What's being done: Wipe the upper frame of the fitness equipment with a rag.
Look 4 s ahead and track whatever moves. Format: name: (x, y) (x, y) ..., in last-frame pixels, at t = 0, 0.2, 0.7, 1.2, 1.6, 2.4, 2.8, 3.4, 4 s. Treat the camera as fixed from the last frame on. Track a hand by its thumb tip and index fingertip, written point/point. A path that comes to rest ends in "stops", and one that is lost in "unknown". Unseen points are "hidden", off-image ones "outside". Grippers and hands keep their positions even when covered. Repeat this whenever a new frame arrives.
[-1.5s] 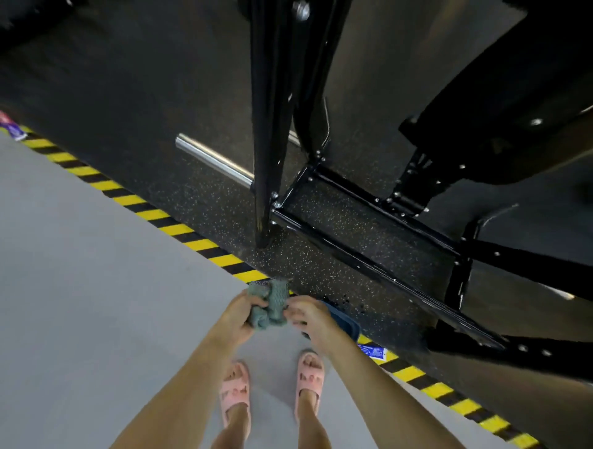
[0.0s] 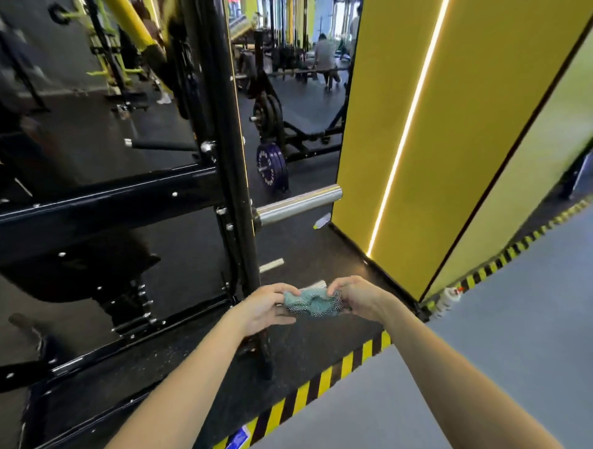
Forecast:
teal mesh cleaning rag: (312, 301) (350, 266) (411, 145) (360, 66) (340, 36) outside outside outside outside
left hand: (285, 305)/(299, 298) (331, 265)/(338, 261) (395, 137)/(398, 140) (354, 54)/(349, 36) (344, 26)/(343, 13) outside outside outside outside
right hand: (344, 302)/(329, 299) (376, 268)/(364, 263) (432, 134)/(433, 139) (359, 69)/(363, 68) (333, 40)/(333, 38) outside outside outside outside

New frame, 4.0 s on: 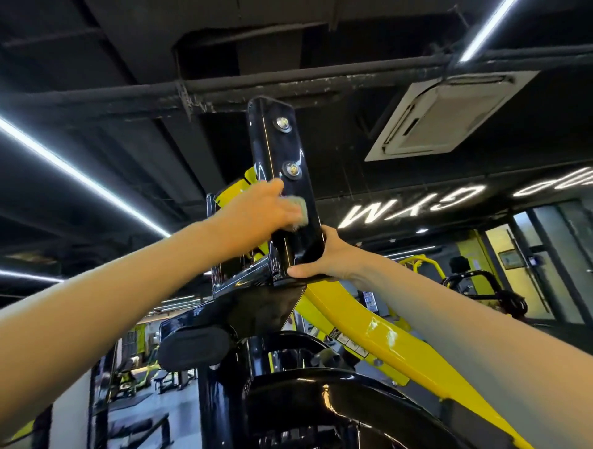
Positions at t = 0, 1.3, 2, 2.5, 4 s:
teal mesh cleaning rag: (294, 212) (309, 201) (311, 236) (310, 195) (283, 138)
left hand: (274, 218)/(295, 223) (287, 200)/(319, 196) (287, 252)/(312, 252) (288, 206)/(307, 207) (263, 144)/(289, 133)
right hand: (289, 274)/(312, 231) (281, 274)/(312, 249) (340, 288)/(324, 263) (333, 253)/(323, 248) (265, 185)/(286, 192)

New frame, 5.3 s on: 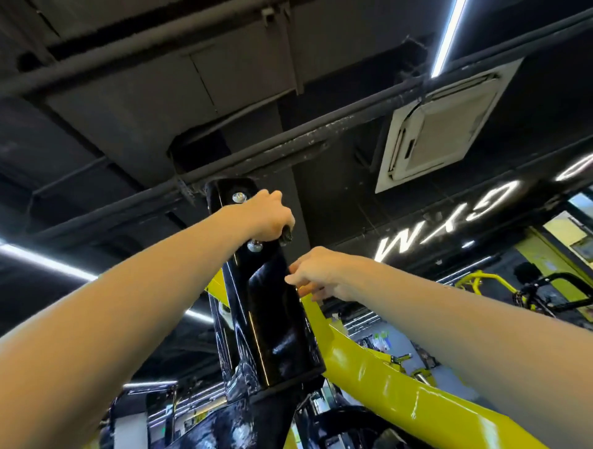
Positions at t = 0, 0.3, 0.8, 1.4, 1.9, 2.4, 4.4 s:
teal mesh cleaning rag: (285, 231) (251, 212) (272, 261) (271, 340) (270, 348) (252, 337) (258, 295)
left hand: (277, 221)/(288, 225) (283, 227)/(279, 232) (314, 286)/(308, 283) (227, 357)/(268, 327) (224, 347)/(258, 319) (229, 351)/(244, 328) (249, 298)/(232, 279)
right hand: (288, 282)/(289, 278) (299, 292)/(299, 299) (333, 282)/(333, 284) (284, 292)/(298, 299) (252, 278)/(283, 274) (245, 289)/(278, 290) (261, 285)/(275, 301)

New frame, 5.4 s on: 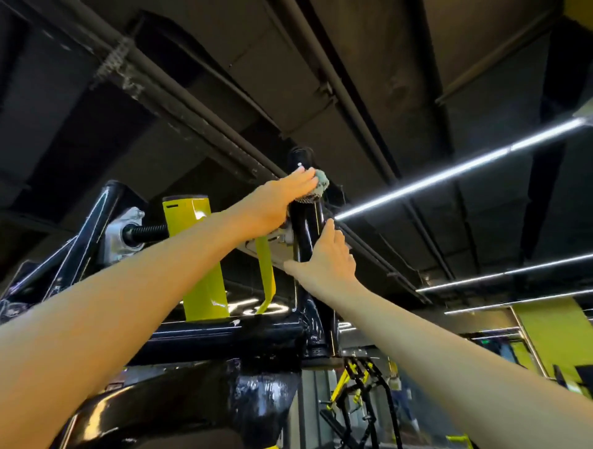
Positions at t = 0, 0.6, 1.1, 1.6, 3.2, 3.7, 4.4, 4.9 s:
teal mesh cleaning rag: (314, 185) (310, 164) (268, 161) (297, 153) (320, 276) (299, 232) hidden hidden
left hand: (283, 206)/(313, 171) (292, 186)/(310, 150) (259, 153)/(250, 154) (287, 166)/(290, 153) (300, 261)/(334, 247) (268, 238)/(303, 231) unknown
right hand: (279, 260)/(331, 214) (281, 266)/(327, 216) (282, 266)/(326, 214) (280, 265)/(327, 213) (344, 259)/(355, 230) (338, 236)/(337, 244) (303, 256)/(312, 251) (316, 261)/(315, 262)

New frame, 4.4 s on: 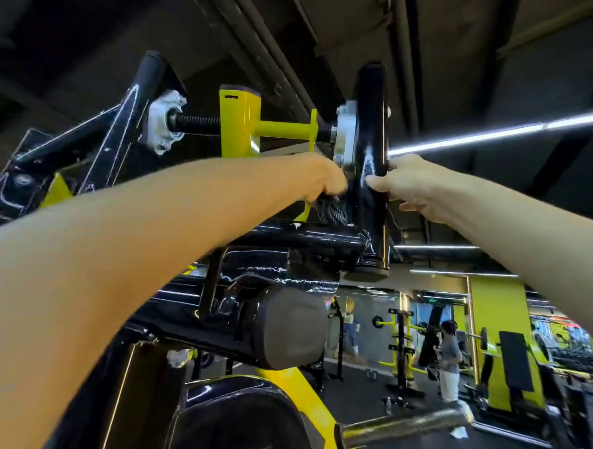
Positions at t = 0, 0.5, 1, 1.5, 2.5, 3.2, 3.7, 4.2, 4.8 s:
teal mesh cleaning rag: hidden hidden (398, 188) (394, 250) hidden (74, 158) outside outside outside
right hand: (364, 179)/(368, 177) (379, 186)/(372, 188) (433, 180)/(402, 200) (416, 209)/(395, 226) (400, 194)/(380, 198) unknown

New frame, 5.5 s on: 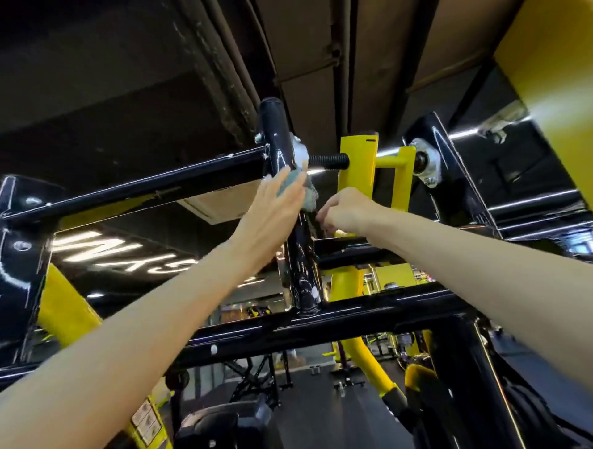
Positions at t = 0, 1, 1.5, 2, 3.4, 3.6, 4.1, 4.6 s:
teal mesh cleaning rag: (298, 190) (289, 152) (296, 147) (293, 143) (299, 160) (307, 208) (304, 234) (312, 264)
left hand: (286, 210)/(296, 187) (274, 182)/(296, 143) (283, 170)/(299, 133) (270, 157)/(292, 129) (276, 174)/(294, 162) (273, 210)/(307, 199) (280, 269)/(317, 232) (278, 286)/(315, 257)
right hand: (326, 219)/(320, 218) (321, 228)/(316, 221) (276, 191)/(295, 175) (277, 190)/(299, 174) (282, 186)/(302, 172) (306, 240)/(314, 223) (327, 226)/(323, 227) (337, 229)/(328, 227)

